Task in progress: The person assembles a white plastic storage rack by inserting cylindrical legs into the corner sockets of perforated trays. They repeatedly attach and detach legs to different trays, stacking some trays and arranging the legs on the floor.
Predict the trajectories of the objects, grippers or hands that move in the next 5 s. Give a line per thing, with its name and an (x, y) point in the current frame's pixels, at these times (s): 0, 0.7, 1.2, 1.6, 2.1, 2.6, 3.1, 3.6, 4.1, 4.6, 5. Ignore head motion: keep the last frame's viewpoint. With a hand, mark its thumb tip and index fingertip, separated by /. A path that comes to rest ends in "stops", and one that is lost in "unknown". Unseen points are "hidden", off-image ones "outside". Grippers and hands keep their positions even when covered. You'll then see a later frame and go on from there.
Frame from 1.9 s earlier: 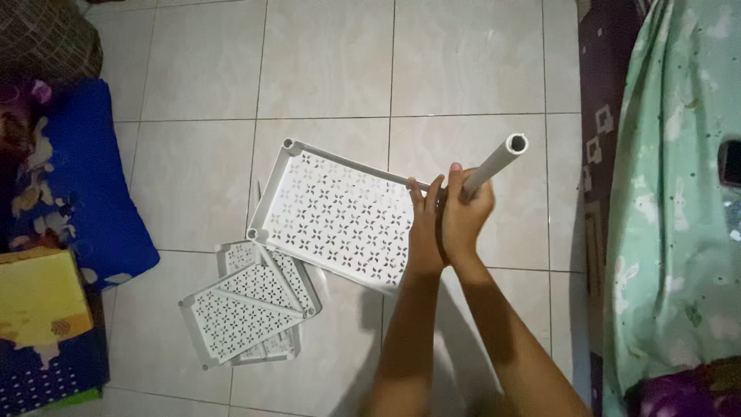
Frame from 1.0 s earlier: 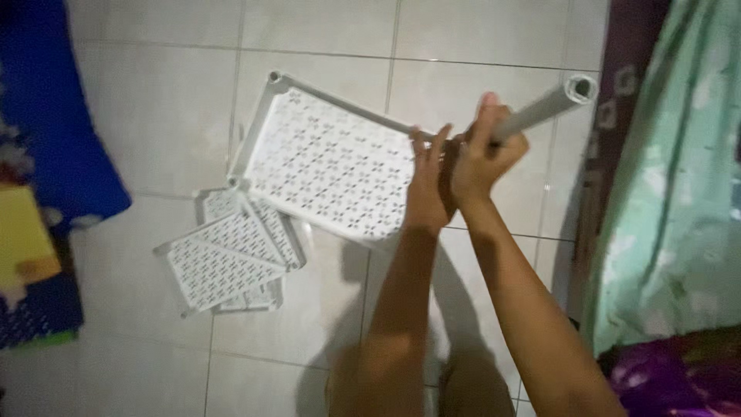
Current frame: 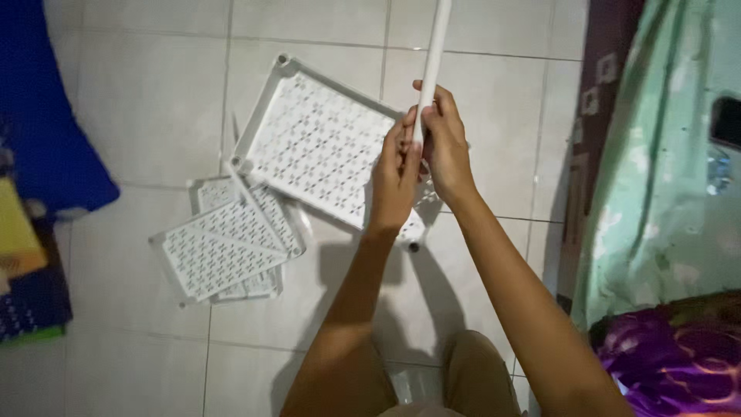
white plastic tube leg: (433, 64) (189, 212) (220, 232) stops
white perforated plastic tray: (336, 153) (336, 153) (336, 153) (350, 149) (374, 141) (356, 126) (359, 105) (375, 75) (373, 81) (382, 83) (419, 96)
white rack base tray with legs: hidden (296, 205) (296, 205) (302, 205) (347, 201) (326, 186) (326, 162) (344, 138) (342, 142) (346, 147) (365, 155)
left hand: (417, 147)/(410, 119) (217, 241)/(202, 233) (256, 227)/(241, 216) (390, 238)/(378, 214) (413, 231)/(415, 232) (403, 220)/(407, 216) (406, 199)/(408, 194) (412, 184)/(414, 168) (398, 179)/(399, 154) (402, 178)/(396, 150) (409, 191)/(405, 168)
right hand: (432, 103)/(419, 83) (228, 241)/(217, 232) (264, 242)/(256, 219) (388, 247)/(388, 220) (421, 243)/(416, 233) (406, 224)/(400, 218) (400, 202)/(396, 189) (380, 171)/(389, 172) (373, 165)/(384, 170) (367, 159)/(383, 169) (370, 165)/(384, 176)

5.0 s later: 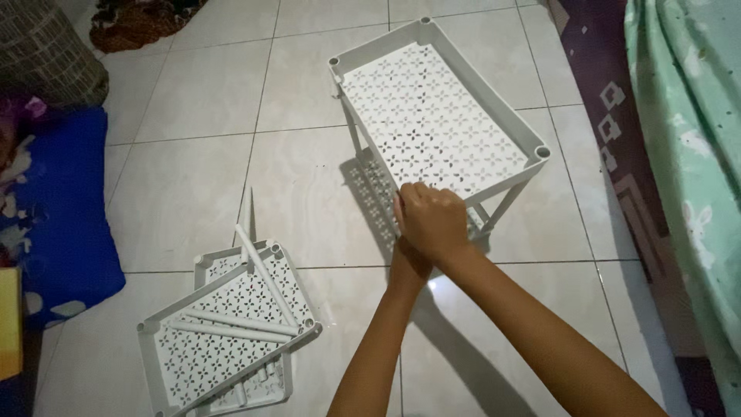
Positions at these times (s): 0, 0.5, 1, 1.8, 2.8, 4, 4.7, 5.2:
white perforated plastic tray: (432, 119) (412, 148) (385, 159) (362, 171) (357, 158) (353, 160) (380, 175) (380, 173)
white rack base tray with legs: (388, 197) (399, 212) (387, 235) (348, 247) (339, 244) (338, 278) (347, 286) (344, 281)
left hand: (441, 237)/(431, 215) (432, 243)/(418, 222) (410, 257)/(393, 239) (379, 258)/(390, 241) (406, 250)/(371, 235) (413, 259)/(384, 246) (357, 273)/(385, 245) (361, 272)/(388, 252)
right hand: (395, 197)/(412, 206) (385, 233)/(402, 241) (368, 254)/(376, 256) (351, 266)/(372, 269) (340, 255)/(360, 257) (337, 270)/(352, 270) (352, 284)/(385, 289) (349, 286)/(385, 294)

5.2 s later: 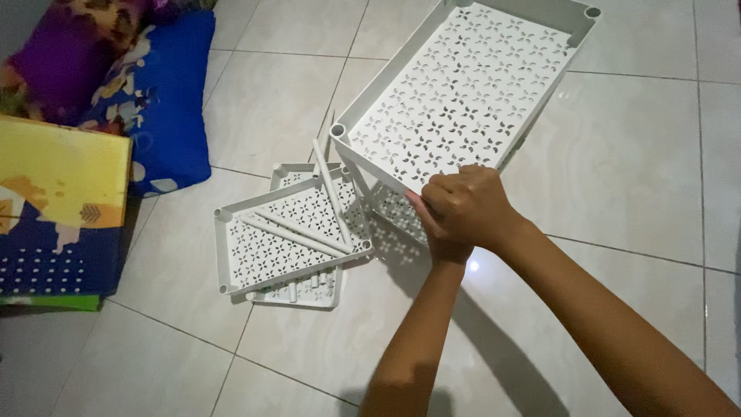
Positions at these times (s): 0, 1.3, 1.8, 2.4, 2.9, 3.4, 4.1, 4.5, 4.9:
white perforated plastic tray: (463, 95) (483, 97) (463, 99) (438, 96) (443, 94) (458, 93) (464, 83) (437, 86) (418, 78)
white rack base tray with legs: (399, 208) (485, 191) (452, 196) (401, 181) (414, 188) (425, 179) (425, 176) (425, 174) (423, 188)
left hand: (418, 204)/(449, 190) (395, 198)/(430, 187) (420, 191)/(371, 183) (520, 211)/(502, 193) (523, 184)/(505, 168) (491, 173)/(514, 166) (516, 183)/(478, 166) (466, 194)/(466, 194) (400, 182)/(374, 180)
right hand: (412, 196)/(446, 210) (389, 187)/(414, 198) (499, 150)/(504, 115) (416, 152)/(427, 149) (471, 180)/(509, 187) (465, 172)/(505, 191) (469, 161)/(507, 180) (530, 151)/(545, 108) (497, 144)/(511, 131)

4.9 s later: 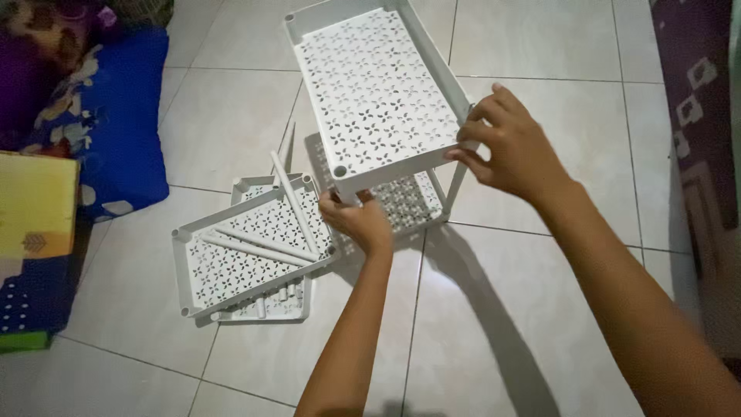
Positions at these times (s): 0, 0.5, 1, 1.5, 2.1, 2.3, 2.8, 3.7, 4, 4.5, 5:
white perforated plastic tray: (376, 93) (425, 84) (472, 87) (473, 73) (466, 91) (452, 98) (420, 96) (415, 96) (417, 100) (421, 91) (420, 89)
white rack base tray with legs: (388, 199) (390, 194) (463, 179) (452, 180) (455, 183) (437, 197) (406, 191) (404, 188) (410, 186) stops
left hand: (365, 194)/(339, 192) (455, 196)/(428, 170) (442, 190)/(389, 167) (431, 184)/(412, 181) (395, 181)/(395, 179) (366, 183)/(360, 175) (482, 196)/(456, 177) (503, 196)/(493, 178) (366, 142)/(376, 125) (390, 128)/(348, 139) (405, 114)/(347, 135)
right hand: (453, 156)/(465, 143) (399, 179)/(416, 181) (387, 174)/(410, 183) (393, 150)/(426, 170) (376, 193)/(391, 173) (470, 168)/(477, 118) (516, 151)/(518, 146) (437, 168)/(486, 175) (513, 103)/(544, 88) (528, 117)/(518, 101) (538, 122)/(530, 111)

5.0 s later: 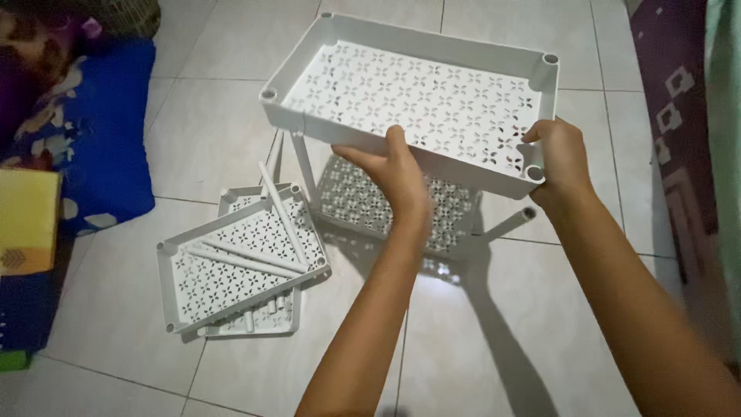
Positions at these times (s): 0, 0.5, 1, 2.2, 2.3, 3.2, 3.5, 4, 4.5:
white perforated plastic tray: (411, 104) (428, 115) (437, 136) (440, 167) (438, 172) (450, 175) (454, 178) (470, 177) (479, 187)
white rack base tray with legs: (394, 204) (394, 204) (394, 204) (394, 204) (394, 204) (394, 204) (436, 283) (422, 280) (404, 279)
left hand: (396, 131)/(336, 150) (338, 164)/(332, 171) (293, 119)/(274, 103) (327, 129)/(326, 133) (319, 127)/(335, 137) (316, 121)/(320, 141) (311, 130)/(329, 138) (335, 161)/(338, 150) (341, 154)/(354, 149)
right hand: (530, 138)/(521, 126) (550, 132)/(545, 128) (556, 142)/(545, 134) (562, 135)/(560, 93) (559, 137)/(556, 94) (571, 140)/(564, 95) (571, 145)/(565, 111) (366, 132)/(320, 110) (345, 139)/(334, 138)

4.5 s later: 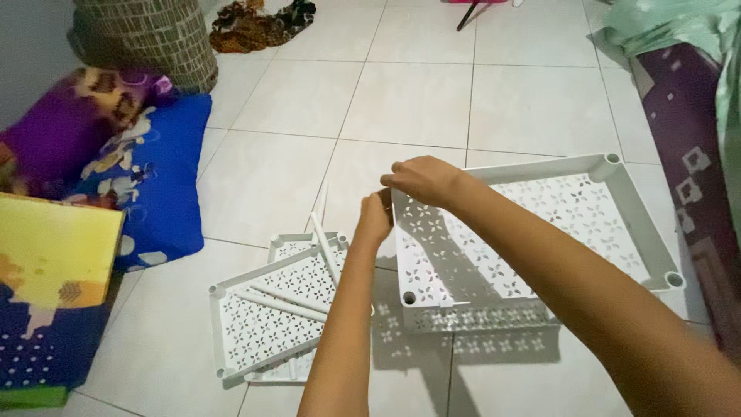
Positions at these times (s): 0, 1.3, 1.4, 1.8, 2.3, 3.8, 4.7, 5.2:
white perforated plastic tray: (527, 234) (522, 221) (526, 219) (512, 226) (523, 185) (509, 218) (502, 245) (504, 245)
white rack base tray with legs: (477, 315) (476, 317) (485, 322) (566, 326) stops
left hand: (393, 196)/(404, 192) (408, 279)/(410, 276) (397, 282)/(402, 278) (402, 209)/(377, 210) (397, 167)/(396, 188) (380, 167)/(386, 184) (403, 195)/(392, 201) (401, 196)/(384, 196)
right hand: (404, 185)/(394, 183) (405, 275)/(401, 262) (396, 281)/(393, 268) (563, 181)/(587, 145) (645, 186)/(636, 199) (624, 152)/(614, 168) (601, 161)/(588, 190) (600, 165)/(591, 192)

